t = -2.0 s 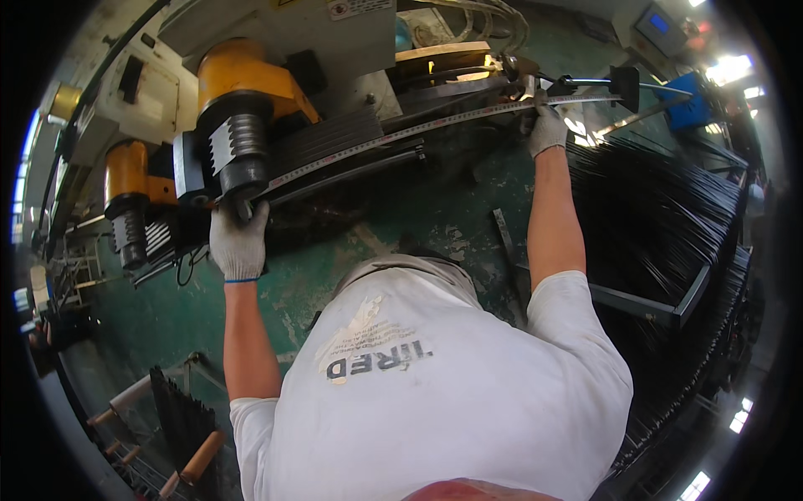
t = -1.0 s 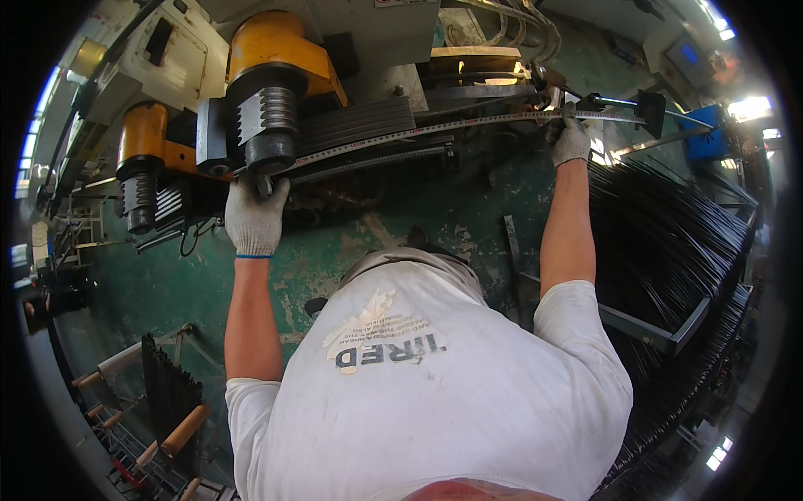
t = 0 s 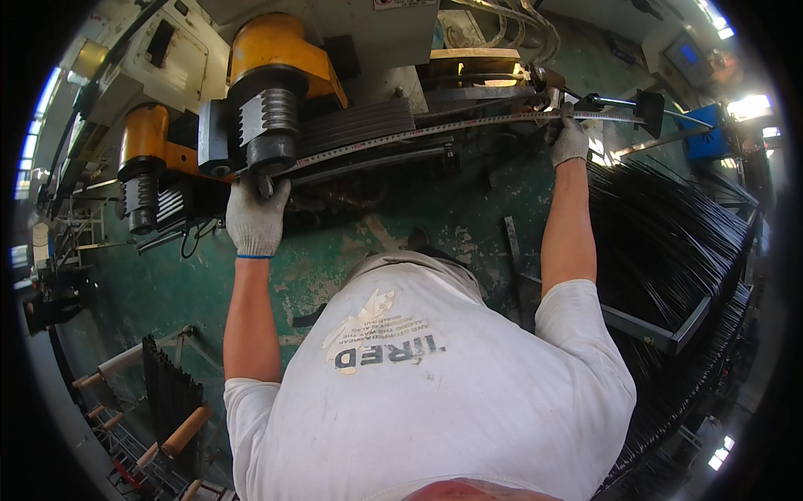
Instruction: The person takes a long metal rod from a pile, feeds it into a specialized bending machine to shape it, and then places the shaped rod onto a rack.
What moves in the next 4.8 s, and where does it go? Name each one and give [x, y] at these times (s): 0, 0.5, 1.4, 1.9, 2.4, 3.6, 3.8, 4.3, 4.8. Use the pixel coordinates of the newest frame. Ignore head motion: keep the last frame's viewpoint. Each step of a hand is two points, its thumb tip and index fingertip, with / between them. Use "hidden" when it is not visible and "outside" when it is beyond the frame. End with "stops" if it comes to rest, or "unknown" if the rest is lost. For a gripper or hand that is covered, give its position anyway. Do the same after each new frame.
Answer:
green tape measure: [427, 129] [395, 174] outside hidden hidden hidden hidden hidden hidden
left hand: [286, 183]/[264, 168] [389, 197]/[375, 180] [357, 182]/[355, 169] [329, 264]/[323, 259] [292, 322]/[293, 312] [168, 429]/[167, 431] [166, 443]/[167, 445] [167, 448]/[169, 450] [168, 451]/[171, 452]
right hand: [569, 102]/[556, 112] [391, 172]/[390, 173] outside outside unknown

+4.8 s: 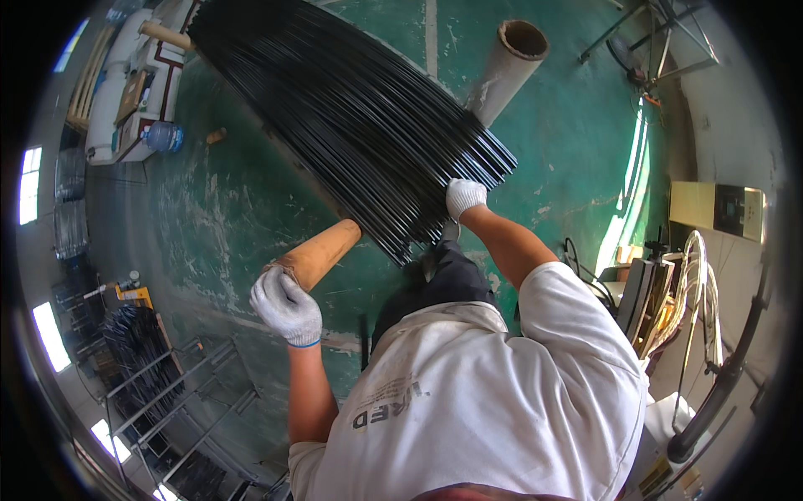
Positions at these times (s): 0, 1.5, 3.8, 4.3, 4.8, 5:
long black metal rod: hidden [457, 320] [576, 444] [567, 450] [565, 451] [575, 417]
long black metal rod: hidden [454, 321] [574, 445] [564, 451] [562, 451] [572, 417]
left hand: [282, 273]/[278, 268] [439, 306]/[448, 312] [657, 380]/[653, 383] [643, 390]/[637, 389] [629, 402]/[622, 402] [619, 418]/[615, 416]
right hand: [454, 193]/[458, 191] [490, 443]/[494, 440] [561, 498]/[560, 493] [567, 490]/[565, 483] [564, 496]/[566, 488] [563, 487]/[568, 487]

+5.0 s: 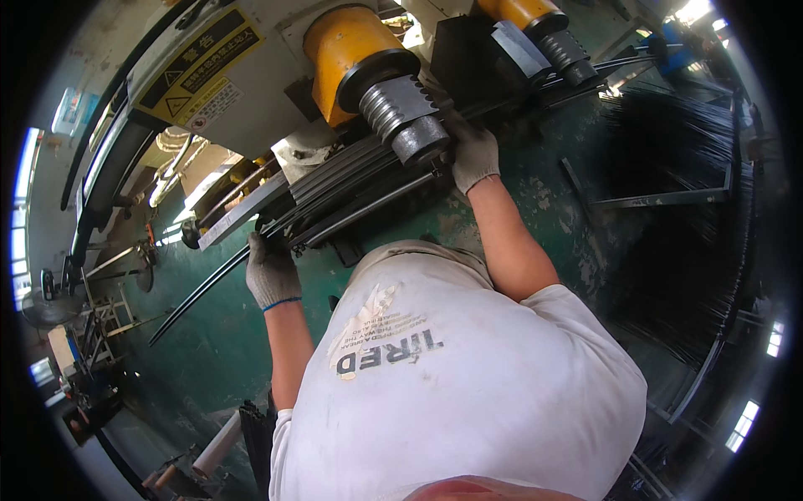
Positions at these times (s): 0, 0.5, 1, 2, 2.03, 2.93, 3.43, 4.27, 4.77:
long black metal rod: [370, 167] [398, 155] [401, 161] [195, 285] [204, 276] [295, 206] [498, 102] stops
long black metal rod: [373, 172] [401, 160] [404, 165] [193, 291] [203, 282] [295, 211] [503, 106] stops
left hand: [252, 236]/[264, 226] [231, 257]/[240, 247] [194, 317]/[203, 308] [153, 349]/[160, 338] [153, 348]/[159, 336] [165, 334]/[169, 330] [304, 275]/[308, 274] [349, 264]/[350, 265] [292, 245]/[302, 247]
right hand: [446, 130]/[444, 111] [469, 120]/[471, 102] [482, 111]/[486, 94] [488, 209]/[484, 213] [490, 212]/[485, 216] [492, 220]/[490, 226] [483, 197]/[489, 202] [509, 269]/[511, 277] [519, 214]/[521, 219]

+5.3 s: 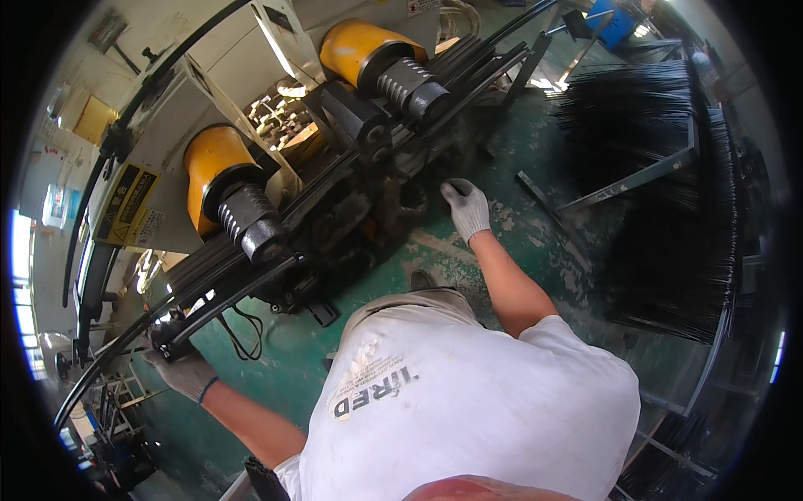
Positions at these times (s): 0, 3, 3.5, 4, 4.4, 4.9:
long black metal rod: [322, 187] [317, 176] [329, 185] [357, 207] [428, 271] [436, 339]
long black metal rod: [325, 190] [319, 179] [330, 190] [360, 214] [432, 279] [438, 339]
right hand: [445, 187]/[446, 185] outside outside outside outside [454, 248]/[462, 245]

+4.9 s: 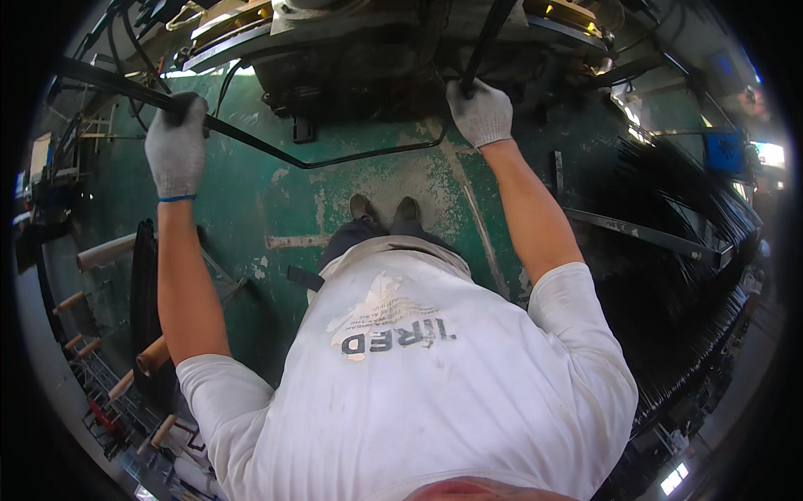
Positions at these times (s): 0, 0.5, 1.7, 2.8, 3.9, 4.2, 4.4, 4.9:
long black metal rod: [373, 154] [351, 186] [356, 215] [351, 215] [368, 211] [365, 218] [361, 223] [351, 232]
long black metal rod: [374, 155] [353, 187] [357, 217] [354, 216] [431, 225] [451, 252] [439, 260] [373, 240]
left hand: [197, 99]/[196, 99] [253, 174]/[250, 173] [291, 230]/[289, 225] [291, 232]/[289, 227] [283, 220]/[282, 217] [282, 212]/[282, 209] [286, 212]/[286, 210] [288, 223]/[288, 220]
right hand: [454, 81]/[463, 92] [412, 136]/[420, 143] [412, 210]/[419, 214] [421, 208]/[417, 207] [507, 241]/[505, 245] [534, 288]/[529, 292] [519, 307]/[514, 313] [363, 263]/[369, 270]

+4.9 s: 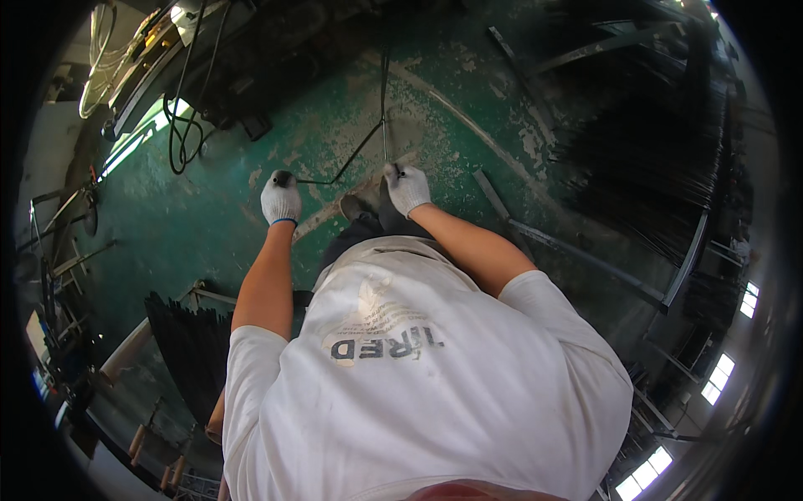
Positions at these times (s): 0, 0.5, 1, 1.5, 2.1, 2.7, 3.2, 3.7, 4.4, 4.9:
long black metal rod: [359, 149] [357, 143] [355, 127] [353, 127] [346, 131] [346, 134] [343, 133] [344, 140] [344, 138] [339, 142]
long black metal rod: [385, 140] [362, 145] [360, 127] [359, 131] [352, 132] [350, 133] [349, 137] [346, 139] [346, 139] [342, 144]
left hand: [291, 174]/[289, 174] [303, 185]/[302, 183] [307, 201]/[306, 195] [305, 196]/[303, 192] [310, 204]/[308, 200] [306, 204]/[304, 199] [322, 215]/[315, 205] [327, 206]/[323, 205] stops
right hand: [388, 166]/[396, 175] [318, 191]/[328, 192] [324, 216]/[327, 208] [326, 214]/[328, 209] [337, 212]/[332, 203] [397, 95]/[400, 79] [400, 95]/[402, 95] stops

